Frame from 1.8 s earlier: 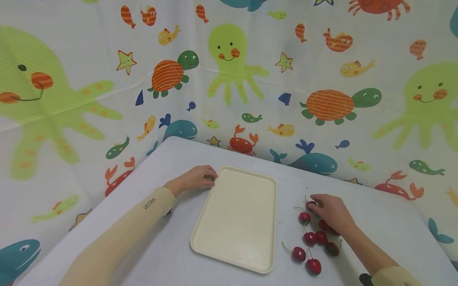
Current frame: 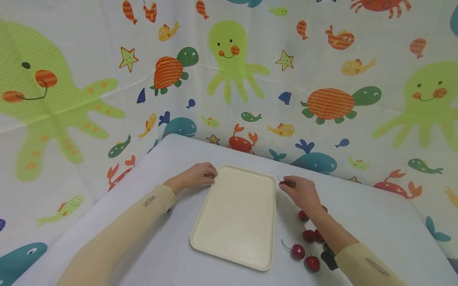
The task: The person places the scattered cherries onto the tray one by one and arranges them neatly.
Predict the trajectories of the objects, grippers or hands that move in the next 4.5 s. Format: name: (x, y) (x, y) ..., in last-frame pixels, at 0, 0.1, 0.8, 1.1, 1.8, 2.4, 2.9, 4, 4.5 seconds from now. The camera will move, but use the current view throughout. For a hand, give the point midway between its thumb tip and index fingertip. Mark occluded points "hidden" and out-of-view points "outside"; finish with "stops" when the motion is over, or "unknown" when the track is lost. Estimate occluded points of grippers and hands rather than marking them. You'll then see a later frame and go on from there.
red cherry: (284, 184) (280, 183) (260, 175) (253, 173) (235, 172) (231, 175) (230, 177) stops
right hand: (278, 183) (275, 182) (254, 174) (248, 171) (230, 169) (226, 172) stops

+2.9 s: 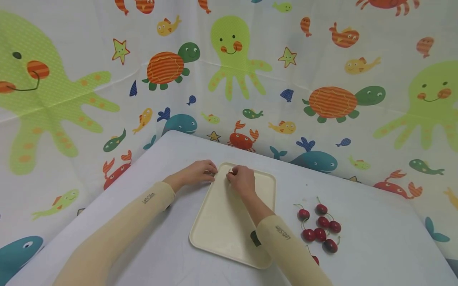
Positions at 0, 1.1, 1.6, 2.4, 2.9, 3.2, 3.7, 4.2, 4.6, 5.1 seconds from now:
right hand: (225, 174) (225, 174) (226, 171) (238, 167) (247, 171) (253, 175) (263, 182) (278, 186) (292, 187) (305, 193)

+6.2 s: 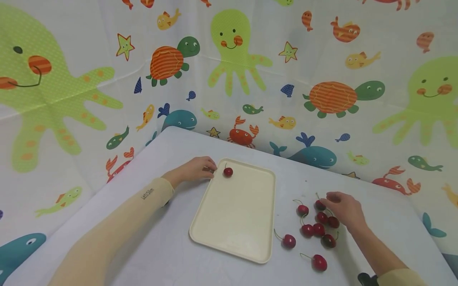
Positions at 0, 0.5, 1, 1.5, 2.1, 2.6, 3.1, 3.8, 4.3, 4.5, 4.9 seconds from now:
red cherry: (320, 205) (321, 205) (320, 201) (306, 184) (281, 172) (263, 170) (254, 170) (246, 174) stops
right hand: (321, 200) (318, 203) (315, 201) (301, 182) (276, 169) (258, 167) (248, 168) (240, 170) stops

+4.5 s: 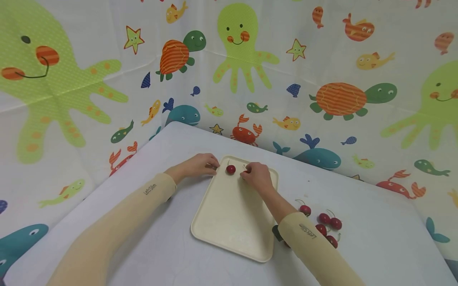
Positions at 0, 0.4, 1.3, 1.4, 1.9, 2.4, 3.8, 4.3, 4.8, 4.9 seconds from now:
right hand: (239, 172) (241, 172) (241, 172) (242, 171) (250, 170) (256, 167) (298, 194) (301, 206) stops

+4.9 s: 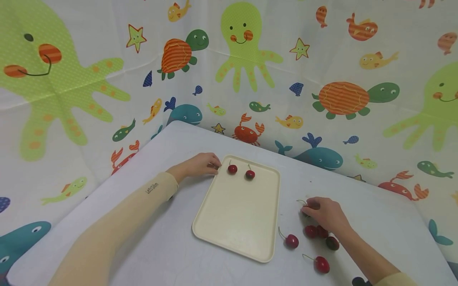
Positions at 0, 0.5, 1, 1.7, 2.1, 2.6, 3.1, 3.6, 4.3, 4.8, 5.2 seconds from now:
red cherry: (306, 211) (305, 210) (304, 198) (289, 182) (277, 177) (270, 177) stops
right hand: (301, 208) (300, 207) (299, 196) (284, 178) (273, 174) (265, 174) (261, 177) (261, 177) (263, 176) (268, 174) (274, 178)

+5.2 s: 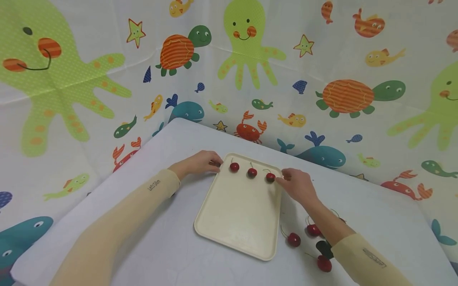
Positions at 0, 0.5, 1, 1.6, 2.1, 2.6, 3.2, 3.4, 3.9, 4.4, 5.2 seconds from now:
red cherry: (294, 240) (294, 240) (294, 240) (294, 240) (293, 240) (293, 238) (292, 237) (291, 237) (283, 216) (263, 196) (242, 188)
right hand: (276, 176) (287, 190) (287, 210) (289, 228) (286, 238) (286, 239) (286, 240) (285, 239) (277, 218) (258, 197) (237, 189)

